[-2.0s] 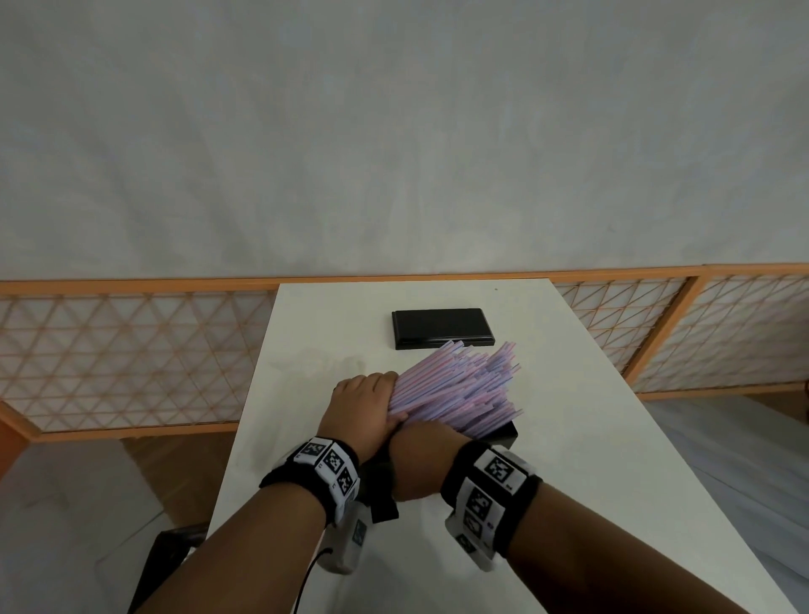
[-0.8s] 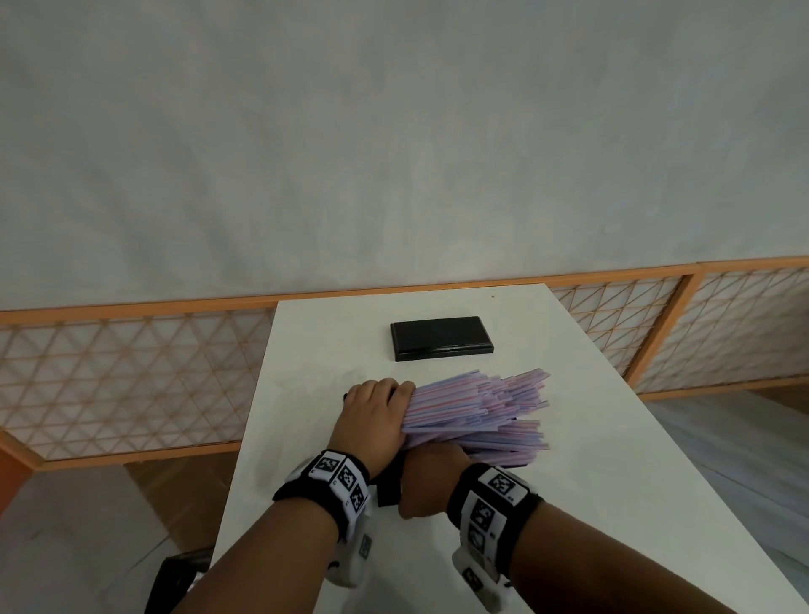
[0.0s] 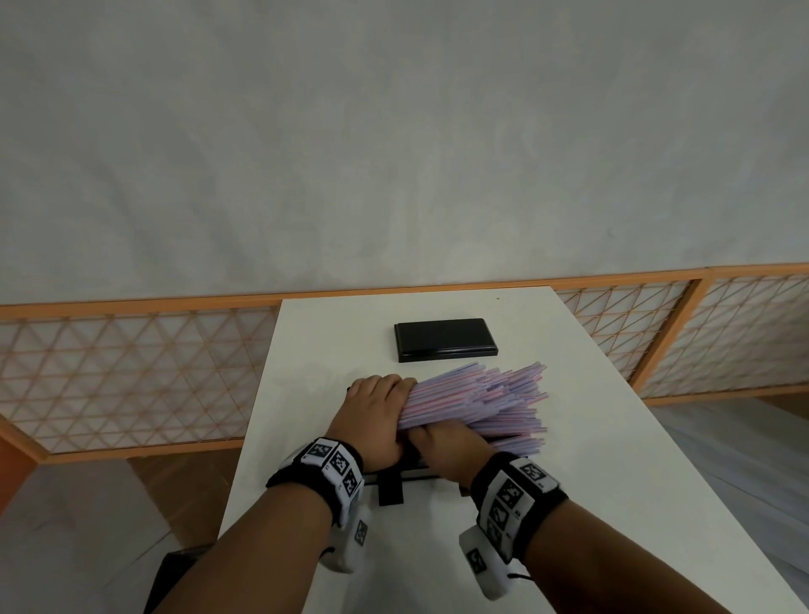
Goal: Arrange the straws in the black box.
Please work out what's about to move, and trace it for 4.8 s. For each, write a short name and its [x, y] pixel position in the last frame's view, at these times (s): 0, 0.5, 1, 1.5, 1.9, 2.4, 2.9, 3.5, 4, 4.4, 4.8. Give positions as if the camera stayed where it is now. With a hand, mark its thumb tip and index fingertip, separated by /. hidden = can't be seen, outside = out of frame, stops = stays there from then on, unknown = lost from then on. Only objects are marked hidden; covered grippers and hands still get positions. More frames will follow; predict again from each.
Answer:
left hand: [405, 438]/[414, 384] [403, 436]/[411, 386] [410, 428]/[409, 388] [411, 443]/[410, 394] [410, 433]/[409, 386] [407, 434]/[407, 383] [407, 435]/[406, 382] [407, 432]/[402, 382] [400, 421]/[401, 383] [404, 413]/[404, 371] [403, 410]/[401, 376]
right hand: [414, 447]/[408, 457] [410, 481]/[421, 490] [410, 493]/[422, 494] [418, 512]/[415, 479] [419, 483]/[417, 465] [494, 446]/[526, 402] [476, 436]/[512, 397] [423, 482]/[426, 458] [423, 474]/[407, 442] [438, 463]/[438, 445] [399, 481]/[408, 461]

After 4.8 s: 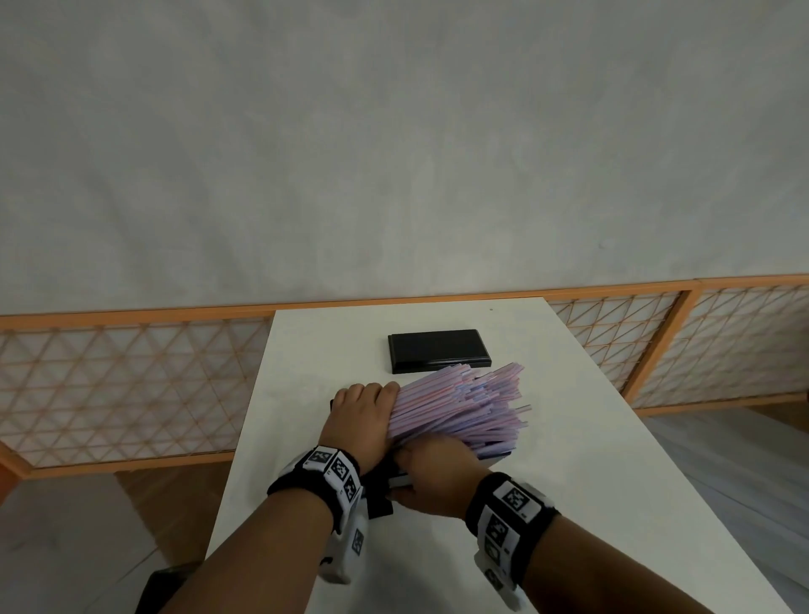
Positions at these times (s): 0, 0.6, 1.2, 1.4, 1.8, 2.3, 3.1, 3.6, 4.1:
left hand: [396, 423]/[394, 389] [393, 432]/[391, 397] [391, 446]/[391, 405] [391, 447]/[392, 406] [387, 440]/[394, 400] [394, 429]/[395, 393] [395, 427]/[394, 391] [396, 424]/[394, 392] [387, 437]/[392, 401]
right hand: [391, 496]/[401, 475] [415, 483]/[419, 464] [415, 497]/[416, 466] [413, 489]/[417, 463] [412, 494]/[408, 465] [398, 484]/[415, 481] [448, 460]/[454, 423] [416, 491]/[418, 464] [410, 499]/[406, 460]

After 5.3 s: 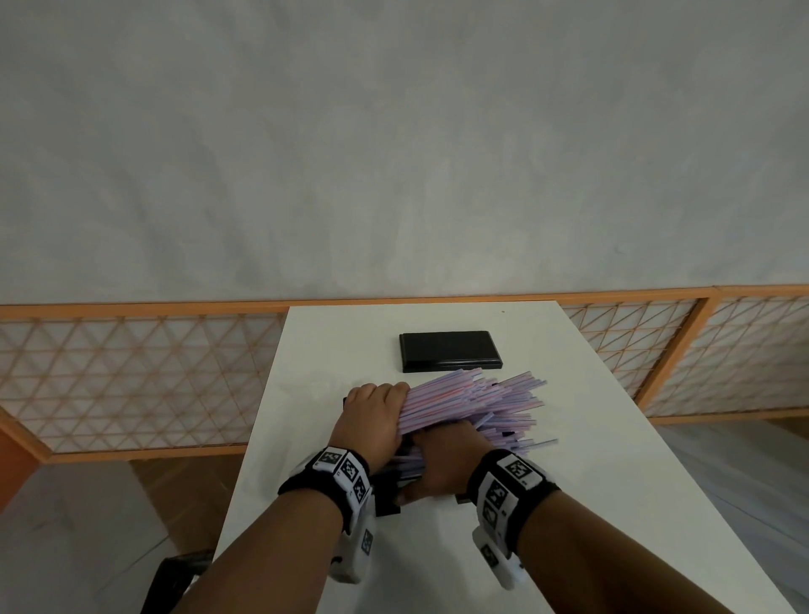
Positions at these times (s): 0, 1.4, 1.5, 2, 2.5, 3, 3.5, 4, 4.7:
right hand: [393, 501]/[401, 438] [407, 446]/[427, 436] [407, 439]/[414, 433] [475, 424]/[497, 386] [442, 482]/[438, 449] [405, 507]/[401, 463] [406, 499]/[412, 465] [401, 490]/[410, 462] [498, 421]/[524, 393]

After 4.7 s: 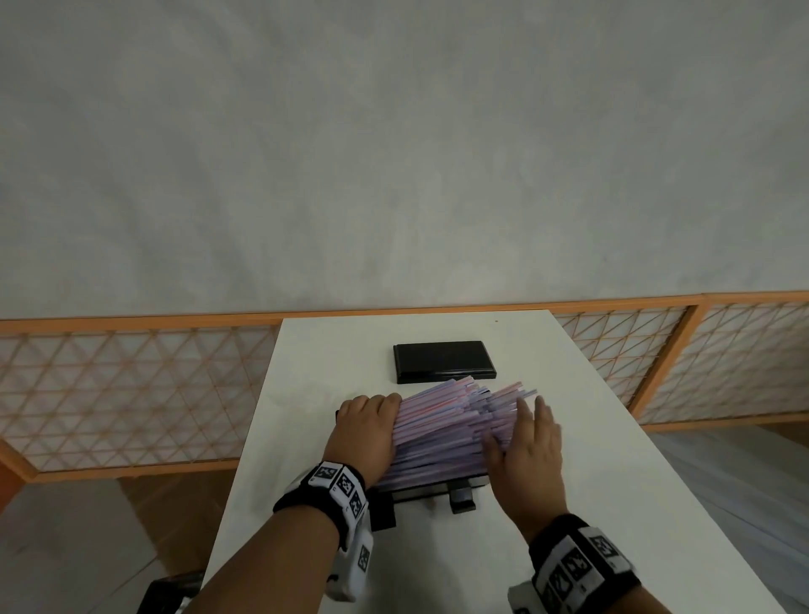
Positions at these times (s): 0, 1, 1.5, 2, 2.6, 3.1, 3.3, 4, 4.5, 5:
bundle of pink and purple straws: [442, 430] [444, 418] [443, 417] [445, 419] [440, 431] [443, 421] [444, 418] [444, 414] [444, 416] [441, 432]
right hand: [492, 432]/[517, 404] [412, 505]/[406, 449] [406, 500]/[410, 456] [403, 508]/[390, 470] [463, 443]/[476, 409] [412, 507]/[412, 452] [417, 493]/[416, 453] [412, 506]/[396, 445] [402, 468]/[408, 466] [499, 415]/[522, 391]

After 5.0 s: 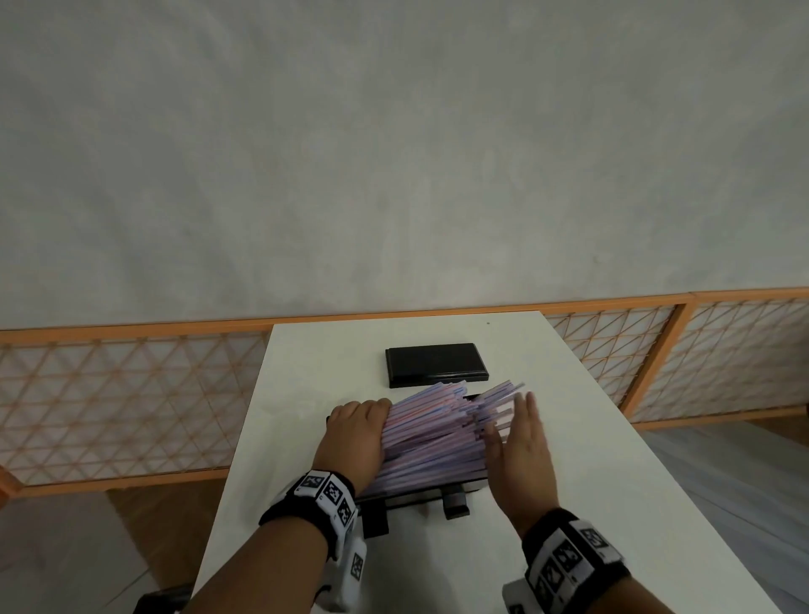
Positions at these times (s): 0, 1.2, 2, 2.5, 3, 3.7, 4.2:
right hand: [490, 418]/[513, 393] [500, 403]/[503, 431] [516, 407]/[518, 416] [401, 520]/[408, 503] [395, 525]/[394, 485] [401, 515]/[396, 492] [389, 452]/[398, 452]

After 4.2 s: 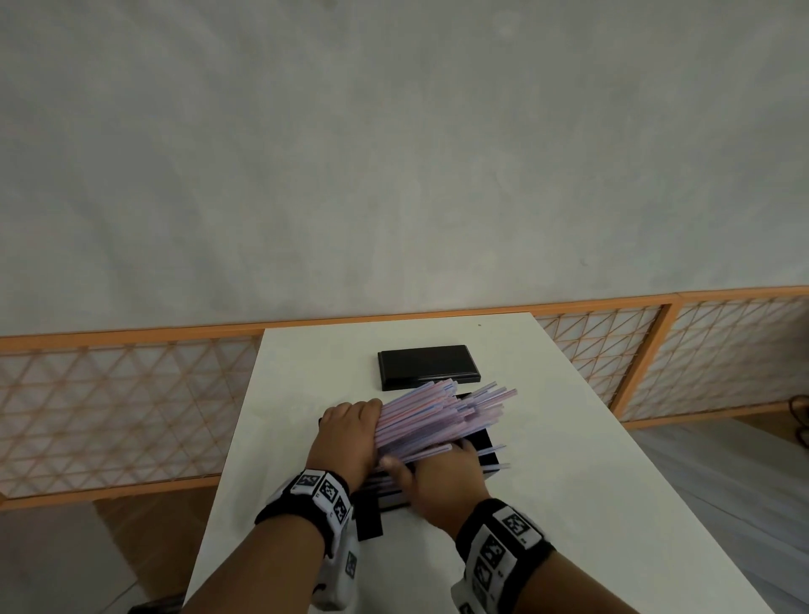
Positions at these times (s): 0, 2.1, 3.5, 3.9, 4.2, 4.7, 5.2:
left hand: [374, 454]/[377, 424] [375, 452]/[383, 426] [375, 466]/[384, 424] [376, 469]/[385, 424] [377, 471]/[385, 426] [377, 445]/[383, 423] [371, 463]/[384, 424]
right hand: [382, 455]/[391, 454] [402, 459]/[402, 431] [388, 514]/[387, 452] [389, 522]/[386, 462] [390, 526]/[387, 479] [358, 520]/[367, 470] [453, 462]/[452, 457]

